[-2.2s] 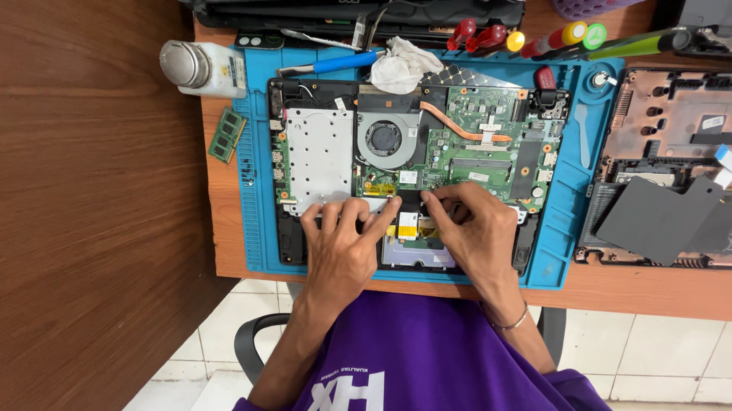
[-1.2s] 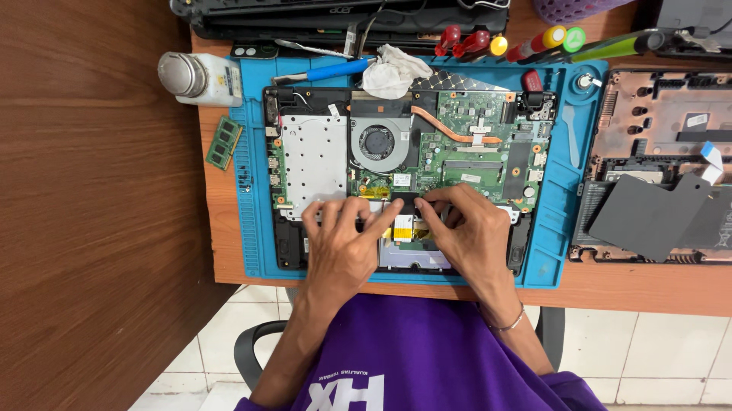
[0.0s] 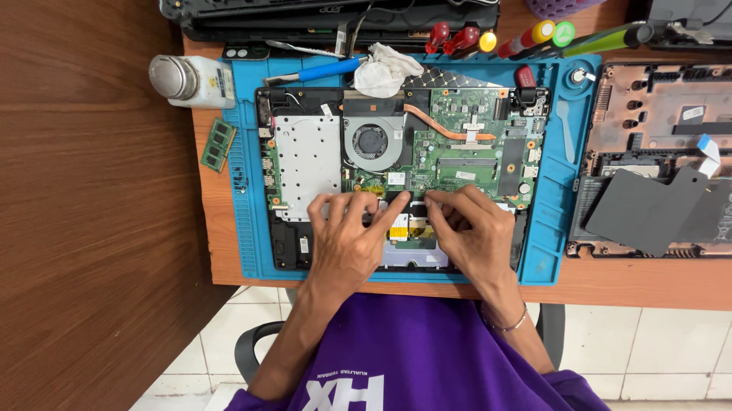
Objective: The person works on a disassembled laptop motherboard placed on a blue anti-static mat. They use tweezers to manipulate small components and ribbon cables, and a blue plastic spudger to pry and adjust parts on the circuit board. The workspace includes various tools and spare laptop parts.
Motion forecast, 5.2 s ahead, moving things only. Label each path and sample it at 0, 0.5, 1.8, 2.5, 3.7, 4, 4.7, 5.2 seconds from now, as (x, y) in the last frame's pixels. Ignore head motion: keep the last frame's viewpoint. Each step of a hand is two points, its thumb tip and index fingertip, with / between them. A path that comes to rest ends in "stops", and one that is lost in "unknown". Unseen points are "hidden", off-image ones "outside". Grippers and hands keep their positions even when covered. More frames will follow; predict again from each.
left hand: (376, 219)/(406, 196) (382, 223)/(413, 199) (367, 224)/(386, 206) (368, 221)/(389, 196) (366, 223)/(399, 198) (378, 225)/(415, 201) (344, 221)/(364, 196) (283, 201)/(268, 170)
right hand: (430, 202)/(430, 193) (427, 201)/(429, 192) (416, 205)/(417, 193) (419, 206)/(418, 193) (454, 203)/(453, 193) (453, 204)/(453, 194) (490, 193)/(506, 180) (520, 189)/(555, 152)

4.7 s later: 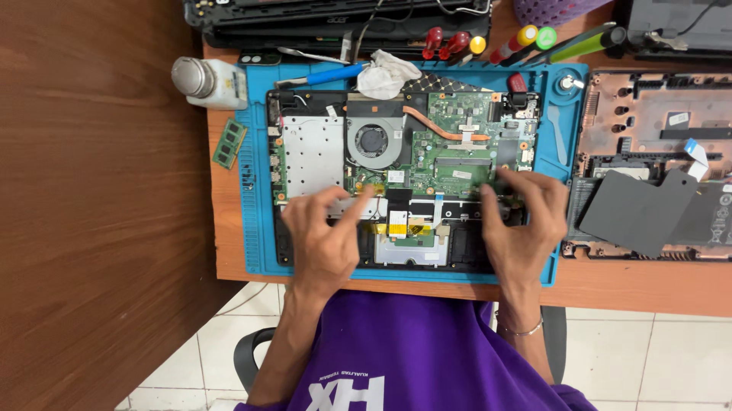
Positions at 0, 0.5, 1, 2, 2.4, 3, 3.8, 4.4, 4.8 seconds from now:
blue-handled brush tool: (324, 76) (324, 76) (324, 76) (324, 76) (324, 76) (325, 75) (282, 81) (349, 88) (296, 78)
crumpled white tissue: (385, 75) (385, 75) (385, 75) (385, 75) (385, 75) (385, 75) (364, 66) (386, 64) (345, 42)
left hand: (347, 215)/(366, 189) (290, 192)/(277, 163) (302, 189)/(280, 160) (390, 80)/(390, 69) (312, 66)/(329, 49) (326, 79)/(323, 65) (289, 85)/(272, 80) (354, 90)/(341, 79) (306, 78)/(285, 76)
right hand: (486, 189)/(501, 175) (515, 186)/(546, 151) (515, 190)/(552, 151) (522, 190)/(539, 158) (522, 180)/(536, 149) (520, 174)/(534, 142) (519, 175)/(533, 145) stops

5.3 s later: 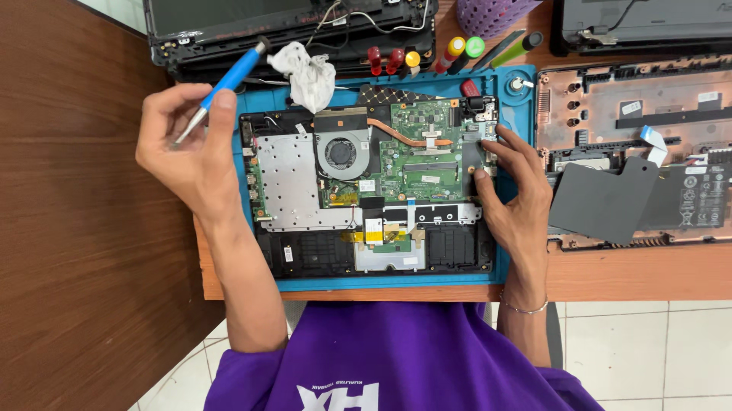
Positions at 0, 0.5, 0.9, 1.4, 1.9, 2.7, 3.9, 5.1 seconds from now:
blue-handled brush tool: (223, 90) (375, 149) (389, 151) (393, 155) (430, 156) (435, 155) (417, 148) (403, 139)
left hand: (229, 92)/(209, 94) (379, 150)/(374, 142) (392, 154)/(386, 147) (401, 155)/(394, 152) (431, 159)/(424, 155) (438, 155)/(431, 153) (421, 146)/(415, 145) (409, 132)/(403, 133)
right hand: (480, 172)/(486, 142) (476, 174)/(487, 143) (476, 174)/(487, 143) (477, 174)/(488, 144) (477, 175)/(492, 143) (479, 174)/(502, 134) stops

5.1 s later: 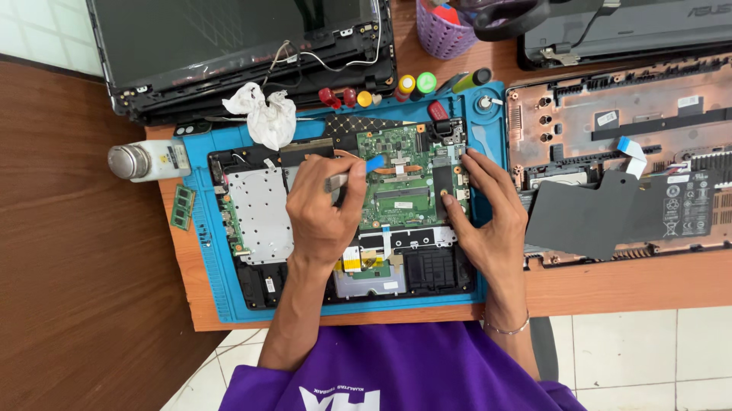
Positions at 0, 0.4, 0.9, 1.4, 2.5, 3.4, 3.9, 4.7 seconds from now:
blue-handled brush tool: (358, 171) (366, 165) (372, 160) (374, 149) (394, 134) (392, 142) (398, 155) (401, 147)
left hand: (364, 163)/(358, 165) (369, 160)/(364, 161) (374, 153)/(368, 155) (374, 145)/(368, 147) (402, 130)/(395, 132) (397, 140)/(390, 140) (402, 147)/(396, 149) (405, 142)/(398, 143)

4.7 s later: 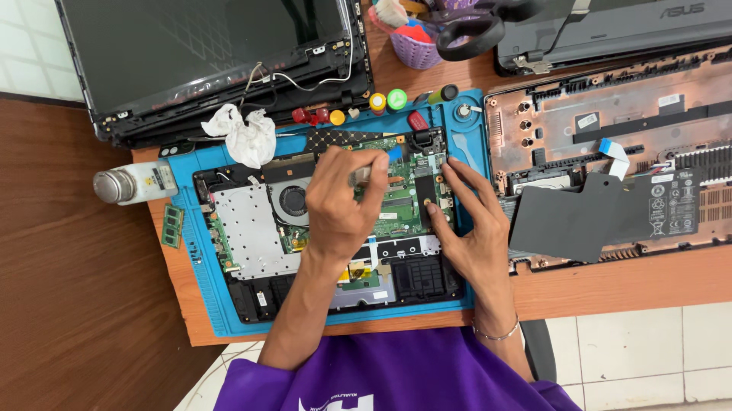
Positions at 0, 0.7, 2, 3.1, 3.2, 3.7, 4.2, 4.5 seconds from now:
blue-handled brush tool: (380, 163) (378, 163) (382, 178) (378, 181) (370, 182) (376, 181) (372, 163) (375, 163)
left hand: (384, 158)/(378, 159) (383, 159)/(377, 160) (384, 174)/(378, 173) (377, 178)/(372, 179) (372, 179)/(367, 180) (375, 176)/(371, 179) (376, 163)/(372, 165) (379, 161)/(374, 164)

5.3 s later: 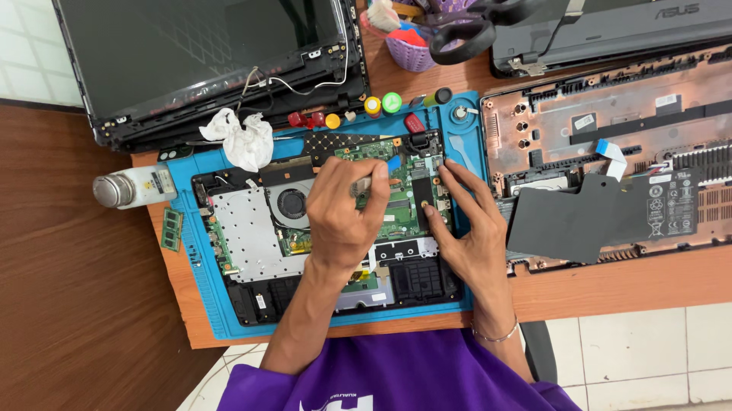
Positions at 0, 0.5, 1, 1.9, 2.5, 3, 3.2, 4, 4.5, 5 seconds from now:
blue-handled brush tool: (380, 172) (380, 173) (385, 179) (372, 158) (378, 161) (382, 180) (384, 180) (385, 182) (391, 185) (398, 182)
left hand: (383, 165)/(377, 167) (384, 165)/(380, 168) (388, 168)/(381, 173) (384, 156)/(378, 153) (386, 158)/(381, 156) (386, 175)/(381, 174) (387, 174)/(382, 174) (395, 181)/(388, 179) (397, 181)/(391, 183) (400, 179)/(394, 181)

